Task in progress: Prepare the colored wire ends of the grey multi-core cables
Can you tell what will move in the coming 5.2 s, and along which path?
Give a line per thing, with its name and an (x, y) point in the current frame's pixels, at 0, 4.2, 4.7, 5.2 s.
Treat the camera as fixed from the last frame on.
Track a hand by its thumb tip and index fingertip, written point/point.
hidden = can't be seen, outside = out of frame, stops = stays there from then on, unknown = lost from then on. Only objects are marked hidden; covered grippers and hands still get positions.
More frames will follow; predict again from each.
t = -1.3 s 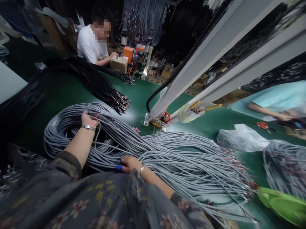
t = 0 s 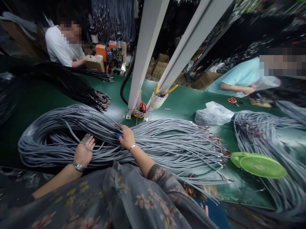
bundle of grey multi-core cables: (112, 137) (124, 138) (145, 132) (136, 135)
right hand: (118, 136)/(119, 126) (153, 123)/(143, 122) (195, 131)/(174, 119) (210, 146)/(199, 126)

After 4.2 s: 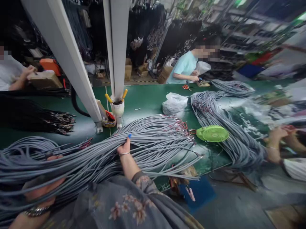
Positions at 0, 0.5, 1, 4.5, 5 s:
bundle of grey multi-core cables: (100, 156) (107, 150) (98, 156) (35, 195) (15, 204)
right hand: (126, 129)/(117, 131) (153, 131)/(136, 123) (165, 144)/(155, 125) (44, 158)/(46, 154) (60, 169)/(49, 158)

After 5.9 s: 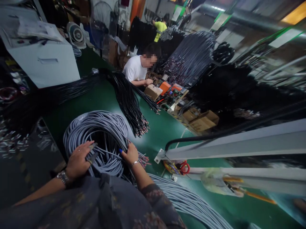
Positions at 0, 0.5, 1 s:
left hand: (94, 157)/(98, 150) (102, 147)/(105, 145) (103, 162)/(107, 160)

